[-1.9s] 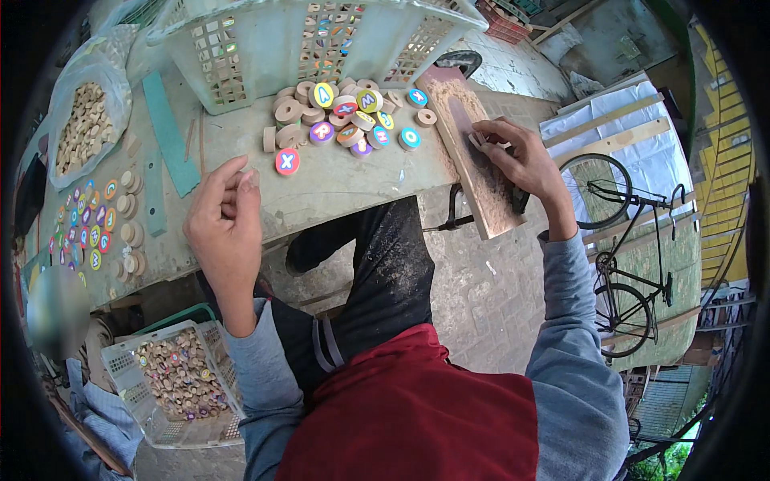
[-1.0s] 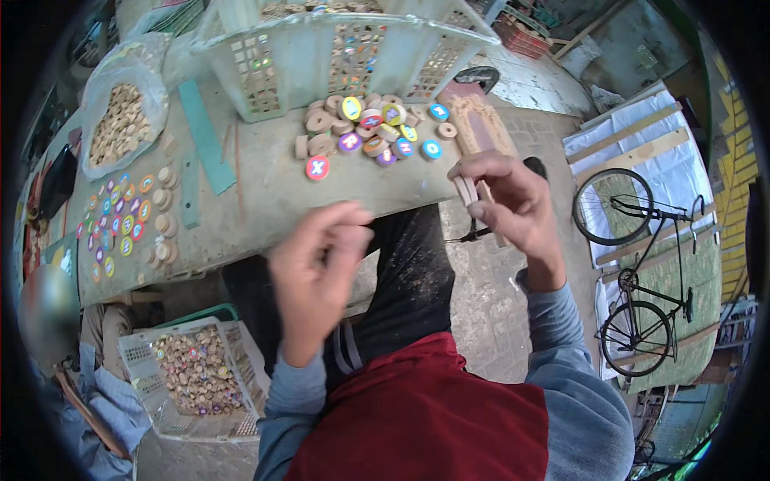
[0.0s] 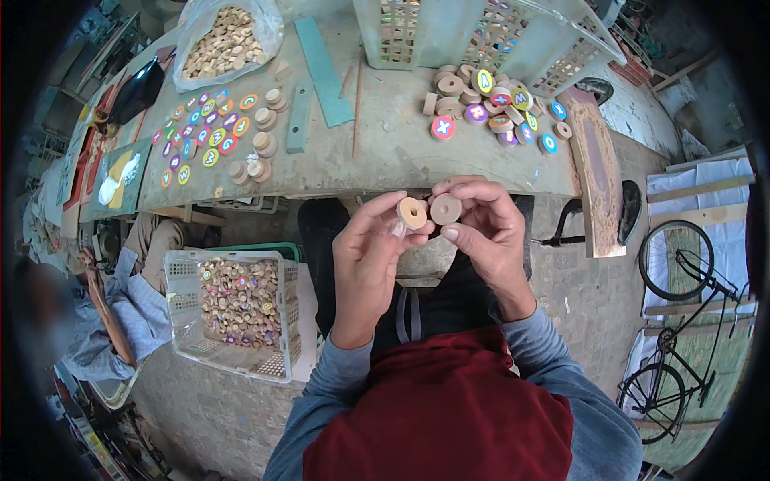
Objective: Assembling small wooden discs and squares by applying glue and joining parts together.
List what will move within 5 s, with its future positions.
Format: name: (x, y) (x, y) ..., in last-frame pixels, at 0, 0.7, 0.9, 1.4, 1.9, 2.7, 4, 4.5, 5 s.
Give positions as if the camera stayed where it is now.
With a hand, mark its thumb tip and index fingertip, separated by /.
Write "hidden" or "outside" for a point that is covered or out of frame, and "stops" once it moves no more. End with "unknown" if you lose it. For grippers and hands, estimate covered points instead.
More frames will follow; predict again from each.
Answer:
wooden disc with a center hole: (411, 213) (351, 227) (341, 231) (296, 269) (265, 288) (244, 291) (377, 254) (377, 250) (382, 245)
plain solid wooden disc: (445, 209) (413, 167) stops
left hand: (395, 223)/(401, 192) (332, 241)/(338, 206) (321, 246)/(327, 212) (287, 281)/(288, 251) (258, 300)/(255, 275) (237, 309)/(232, 275) (352, 259)/(368, 229) (353, 259)/(363, 229) (365, 258)/(367, 226)
right hand: (444, 234)/(452, 192) (426, 172)/(428, 150) (400, 131)/(396, 120) (157, 145)/(141, 148) (152, 150)/(145, 145) (139, 162)/(122, 169) (430, 251)/(385, 235) (431, 263)/(386, 239) (434, 265)/(397, 238)

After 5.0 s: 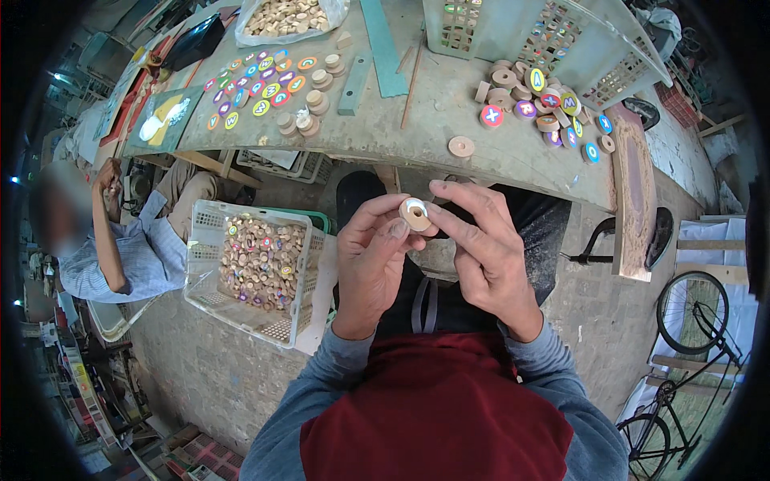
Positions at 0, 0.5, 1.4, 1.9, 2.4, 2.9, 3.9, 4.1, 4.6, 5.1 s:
wooden disc with a center hole: (415, 214) (414, 214) (421, 222) (422, 225) (423, 223) (423, 223) (424, 226) (422, 226) (415, 222) (414, 151)
left hand: (397, 223)/(404, 193) (409, 230)/(398, 201) (421, 239)/(403, 210) (421, 242)/(406, 211) (422, 241)/(405, 213) (426, 242)/(408, 217) (424, 245)/(408, 213) (416, 243)/(404, 212) (408, 238)/(399, 205) (413, 170)/(401, 147)
right hand: (463, 245)/(432, 206) (461, 254)/(434, 213) (462, 253)/(428, 215) (467, 249)/(440, 220) (472, 252)/(441, 223) (473, 252)/(444, 218) (474, 254)/(450, 230) (482, 246)/(454, 218) (474, 247)/(453, 231) (489, 172)/(494, 128)

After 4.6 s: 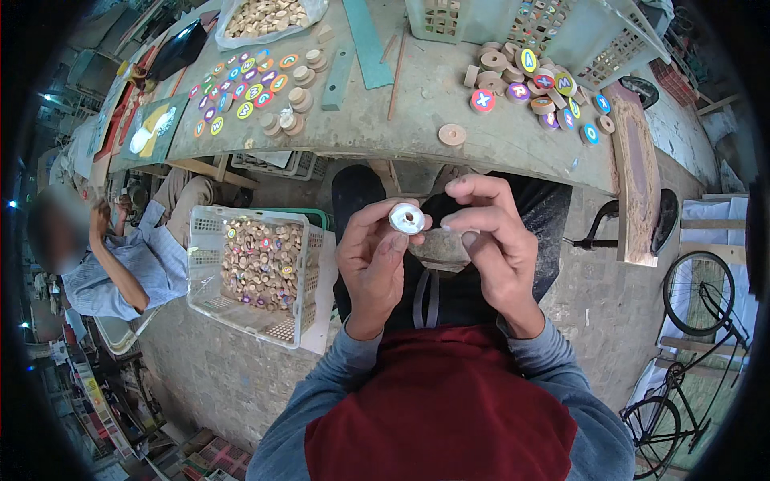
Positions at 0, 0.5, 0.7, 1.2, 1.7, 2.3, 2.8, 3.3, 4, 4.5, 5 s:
wooden disc with a center hole: (407, 218) (401, 142) (414, 125) stops
plain solid wooden disc: (451, 135) (451, 135) (451, 135) (455, 145) (415, 199) (406, 205) (379, 201) (351, 232) (299, 255) (290, 256) (231, 253)
left hand: (401, 234)/(390, 200) (402, 163)/(387, 140) (416, 144)/(404, 125) (403, 163)/(376, 135) (392, 207)/(405, 177) (385, 209)/(402, 187) (364, 212)/(366, 175) (343, 245)/(344, 218) (298, 265)/(297, 242) (290, 266)/(287, 244) (232, 269)/(226, 234)
right hand: (470, 240)/(446, 224) (482, 160)/(485, 114) (463, 157)/(465, 104) (463, 166)/(482, 100) (451, 226)/(433, 180) (451, 231)/(417, 195) (466, 214)/(451, 191) (313, 47)/(275, 26) (189, 101)/(176, 104) (187, 96)/(180, 98) (188, 170)/(163, 181)

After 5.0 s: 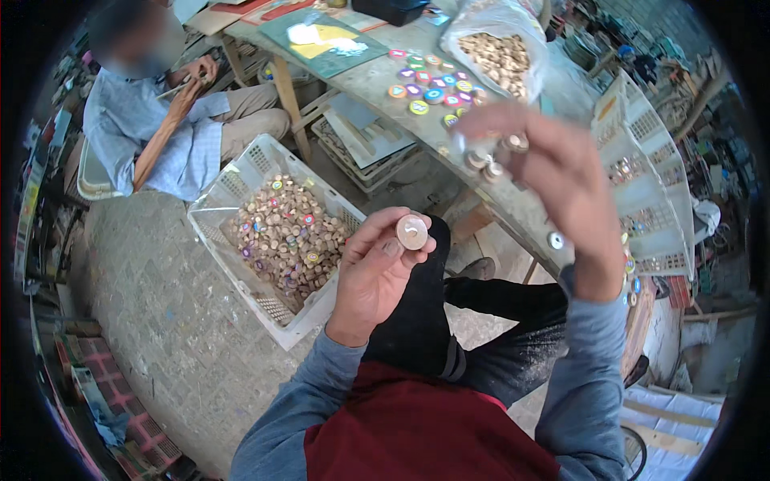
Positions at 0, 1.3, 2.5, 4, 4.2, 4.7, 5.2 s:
plain solid wooden disc: (411, 232) (516, 263) (512, 274) (504, 272) (492, 258) (478, 261) (460, 259)
left hand: (392, 244)/(409, 209) (506, 278)/(508, 243) (506, 286)/(507, 265) (495, 282)/(499, 253) (484, 271)/(485, 241) (468, 269)/(473, 246) (450, 267)/(458, 246)
right hand: (516, 164)/(471, 133) (543, 307)/(536, 270) (531, 320)/(532, 277) (534, 313)/(531, 286) (551, 309)/(553, 289) (576, 315)/(591, 279) (582, 318)/(586, 307)

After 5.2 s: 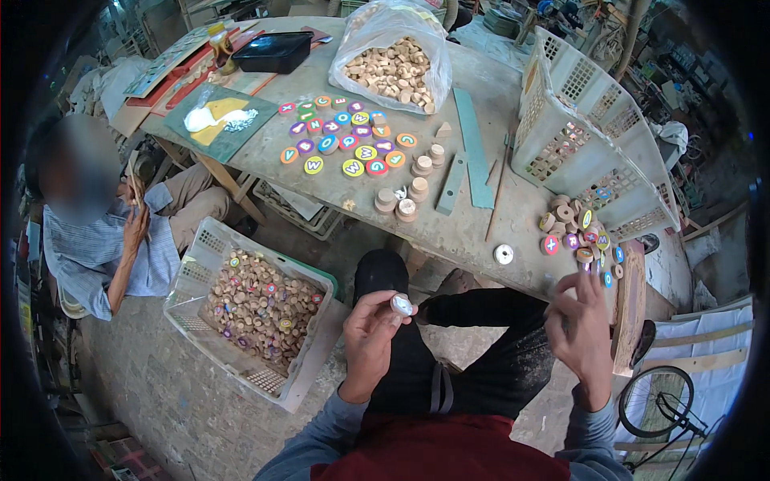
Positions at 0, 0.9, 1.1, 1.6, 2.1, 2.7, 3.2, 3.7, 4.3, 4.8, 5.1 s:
wooden disc with a center hole: (503, 254) (503, 254) (503, 254) (503, 254) (499, 258) (490, 302) (501, 305) (503, 309) (505, 326) (491, 330) (483, 327)
plain solid wooden disc: (402, 305) (422, 315) (426, 317) (421, 320) (427, 316) (456, 331) (459, 334) (468, 339) (467, 323) (472, 325) (475, 327)
right hand: (555, 322)/(556, 310) (535, 322)/(552, 296) (539, 327)/(555, 315) (515, 281)/(547, 234) (493, 274)/(529, 225) (490, 319)/(524, 252) (497, 320)/(546, 255) (498, 322)/(560, 260) (497, 344)/(561, 271) (484, 347)/(545, 276) (480, 346)/(539, 275)

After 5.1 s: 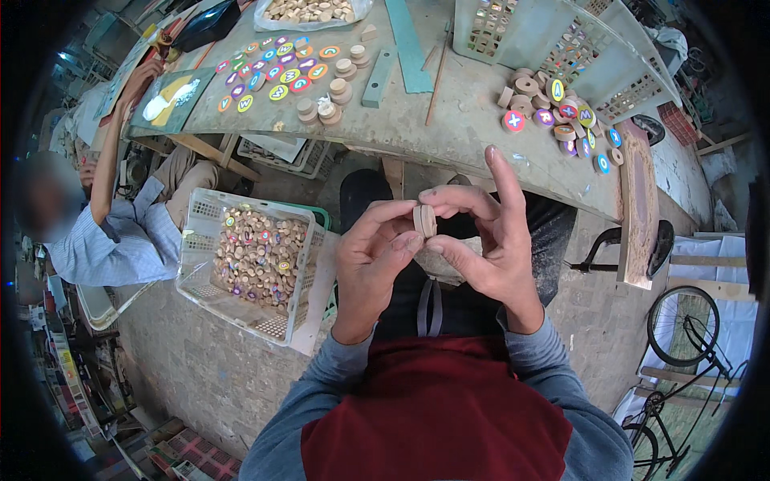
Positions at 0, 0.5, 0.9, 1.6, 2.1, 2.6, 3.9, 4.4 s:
left hand: (415, 237)/(413, 202) (414, 237)/(412, 203) (412, 237)/(410, 203) (396, 218)/(416, 198) (409, 222)/(421, 195) (406, 224)/(421, 197) (397, 240)/(421, 194) (401, 241)/(422, 193)
right hand: (431, 244)/(484, 146) (431, 244)/(480, 147) (429, 243)/(474, 148) (447, 236)/(482, 138) (437, 239)/(470, 143) (430, 245)/(462, 150) (427, 257)/(465, 164) (427, 258)/(466, 165)

